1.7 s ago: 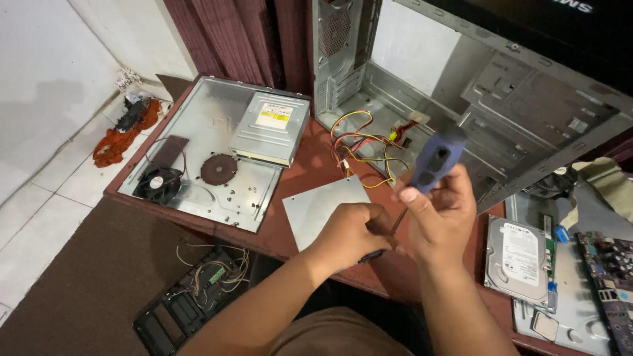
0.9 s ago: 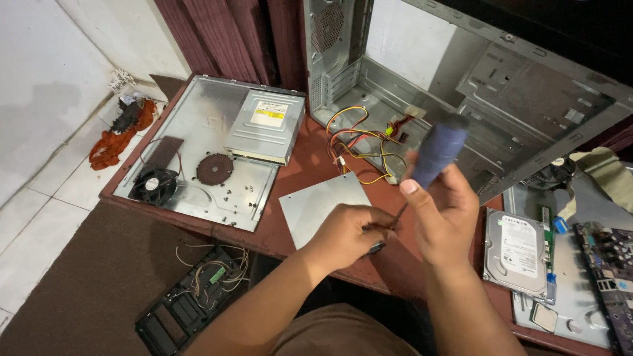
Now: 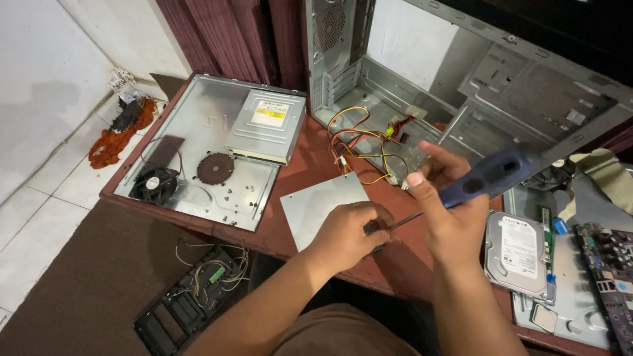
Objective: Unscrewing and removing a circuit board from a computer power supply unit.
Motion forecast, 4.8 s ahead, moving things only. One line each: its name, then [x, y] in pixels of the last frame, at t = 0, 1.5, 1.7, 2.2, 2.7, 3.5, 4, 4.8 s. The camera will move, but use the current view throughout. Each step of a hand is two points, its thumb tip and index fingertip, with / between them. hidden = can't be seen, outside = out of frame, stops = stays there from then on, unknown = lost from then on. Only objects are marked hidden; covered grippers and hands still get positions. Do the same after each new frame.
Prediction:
blue-handled screwdriver: [455, 195] [485, 214] [452, 229] [450, 209] [402, 219] [455, 166] [434, 173] [447, 201]
grey metal power supply cover: [322, 208] [322, 208] [322, 208] [322, 208] [327, 226] [236, 112] [257, 121] [264, 120]
left hand: [391, 230]/[393, 220] [239, 215]/[241, 216] [243, 215]/[244, 213] [310, 283]/[290, 194] [322, 286]/[299, 197] [179, 124]/[228, 132] [215, 119]/[239, 150] [349, 299]/[336, 238]
right hand: [410, 174]/[424, 146] [533, 191]/[527, 217] [496, 197]/[491, 195] [423, 200]/[426, 205] [380, 219]/[382, 227] [432, 155]/[424, 162] [410, 169]/[399, 178] [429, 199]/[416, 188]

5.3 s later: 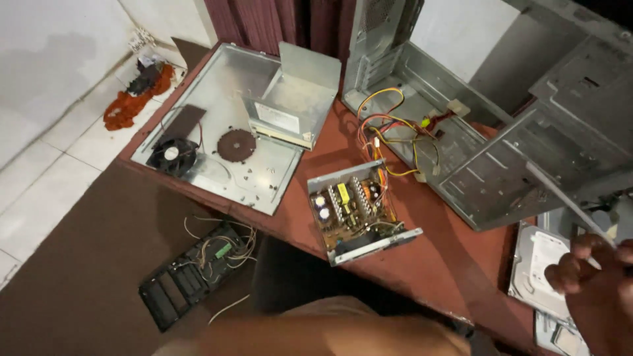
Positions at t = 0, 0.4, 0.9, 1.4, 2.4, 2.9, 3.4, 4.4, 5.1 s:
blue-handled screwdriver: [584, 218] [504, 287] [406, 335] [377, 334] [391, 341] [392, 339] [405, 347] [398, 332] [389, 325]
right hand: [626, 268]/[607, 254] [503, 314]/[497, 295] outside/[406, 337] [385, 346]/outside outside/[387, 355] [396, 355]/[387, 352] outside [388, 330]/[395, 343] [378, 299]/[370, 302]

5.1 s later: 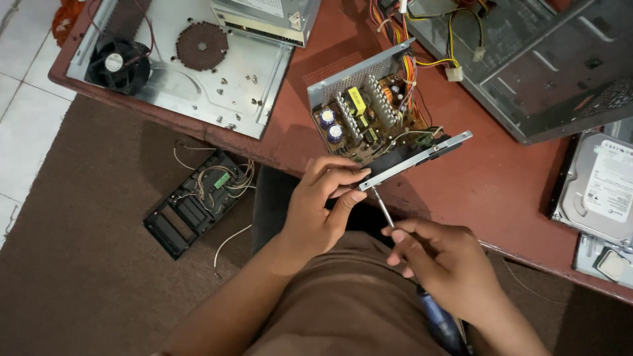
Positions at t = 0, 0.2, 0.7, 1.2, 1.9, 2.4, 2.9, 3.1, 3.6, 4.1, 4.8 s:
blue-handled screwdriver: [410, 265] [413, 268] [412, 244] [420, 211] [410, 212] [427, 234] [415, 237] [426, 235] [432, 261] [475, 255] [471, 254]
left hand: [360, 192]/[368, 175] [359, 191]/[367, 174] [359, 191]/[367, 172] [364, 190]/[369, 173] [365, 193]/[373, 174] [360, 233]/[372, 237] [247, 122]/[248, 117] [257, 131]/[257, 130] [429, 232]/[430, 230] [424, 165]/[430, 145] [424, 166]/[431, 143]
right hand: [397, 236]/[387, 239] [388, 234]/[397, 247] [389, 229]/[398, 238] [386, 194]/[382, 195] [387, 192]/[396, 199] [383, 243]/[384, 245] [378, 247]/[376, 252] [388, 240]/[383, 246] [407, 285]/[403, 269] [478, 266]/[460, 271] [469, 263]/[454, 270]

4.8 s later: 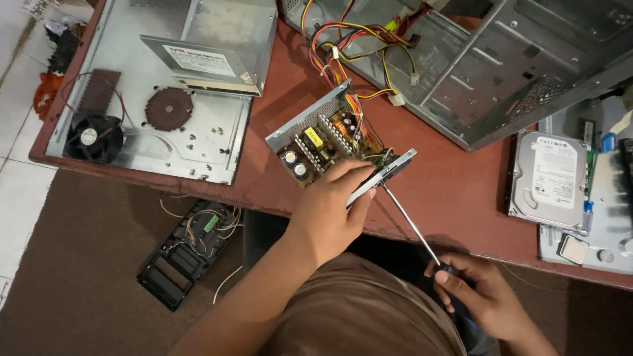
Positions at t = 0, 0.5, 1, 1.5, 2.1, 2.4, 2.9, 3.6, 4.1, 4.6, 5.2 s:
blue-handled screwdriver: [438, 262] [449, 268] [445, 257] [455, 245] [455, 244] [463, 240] [472, 246] [459, 257] [461, 258] [451, 240] [429, 262]
right hand: [438, 271]/[427, 280] [449, 276]/[450, 296] [449, 258]/[437, 282] [454, 251]/[461, 253] [429, 232]/[433, 233] [425, 222]/[435, 206] [423, 219]/[436, 225] [404, 204]/[410, 211] [396, 196]/[401, 195] [391, 193]/[391, 191] [382, 195]/[393, 198]

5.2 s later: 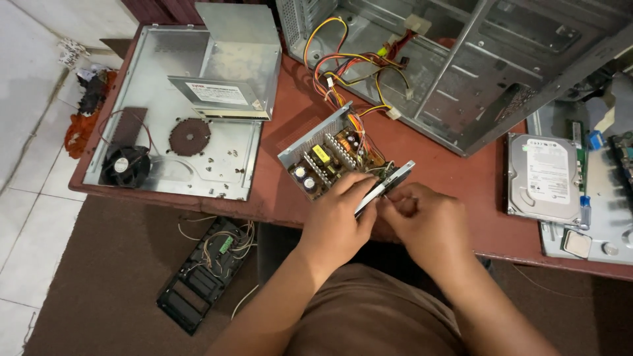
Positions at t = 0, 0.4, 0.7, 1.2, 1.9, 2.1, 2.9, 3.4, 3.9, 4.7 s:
blue-handled screwdriver: [432, 258] [419, 274] [409, 285] [432, 275] [404, 282] [396, 284] [419, 289] [415, 288] [386, 271] [387, 267]
power supply unit with circuit board: [340, 160] [340, 166] [340, 166] [340, 166] [340, 166] [340, 166] [340, 164] [344, 150] [340, 136] [337, 136]
left hand: [375, 200]/[379, 179] [385, 250]/[393, 232] [366, 265]/[366, 264] [235, 192]/[234, 199] [387, 304]/[387, 274] [398, 302]/[395, 295] [338, 234]/[331, 218] [341, 216]/[334, 207] [333, 200]/[325, 200] [333, 200]/[328, 190]
right hand: [384, 200]/[395, 202] [385, 250]/[388, 259] [372, 265]/[371, 270] [421, 235]/[406, 243] [388, 289]/[395, 285] [372, 300]/[383, 299] [419, 303]/[412, 301] [414, 300]/[408, 296] [384, 282]/[381, 280] [385, 280]/[381, 275]

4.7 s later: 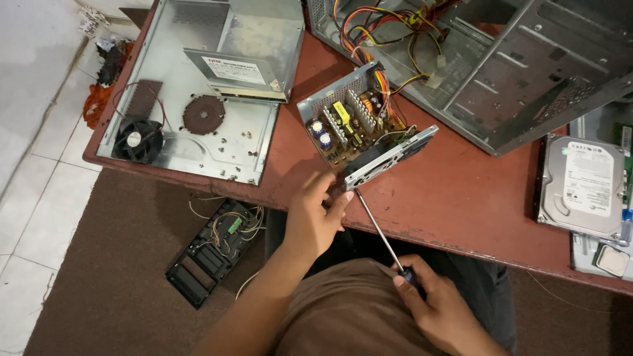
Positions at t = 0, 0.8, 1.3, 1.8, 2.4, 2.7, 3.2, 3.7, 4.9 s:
left hand: [349, 193]/[345, 182] [348, 195]/[340, 179] [348, 195]/[340, 179] [343, 196]/[336, 172] [345, 194]/[340, 180] [349, 199]/[342, 176] [347, 198]/[337, 176] [345, 199]/[333, 176] [345, 198]/[339, 182]
right hand: [397, 280]/[392, 274] [397, 281]/[393, 274] [396, 277]/[386, 277] [390, 279]/[387, 278] [397, 262]/[399, 269] [387, 259]/[382, 281] [387, 259]/[395, 273] [384, 248]/[373, 260] [381, 238]/[374, 249]

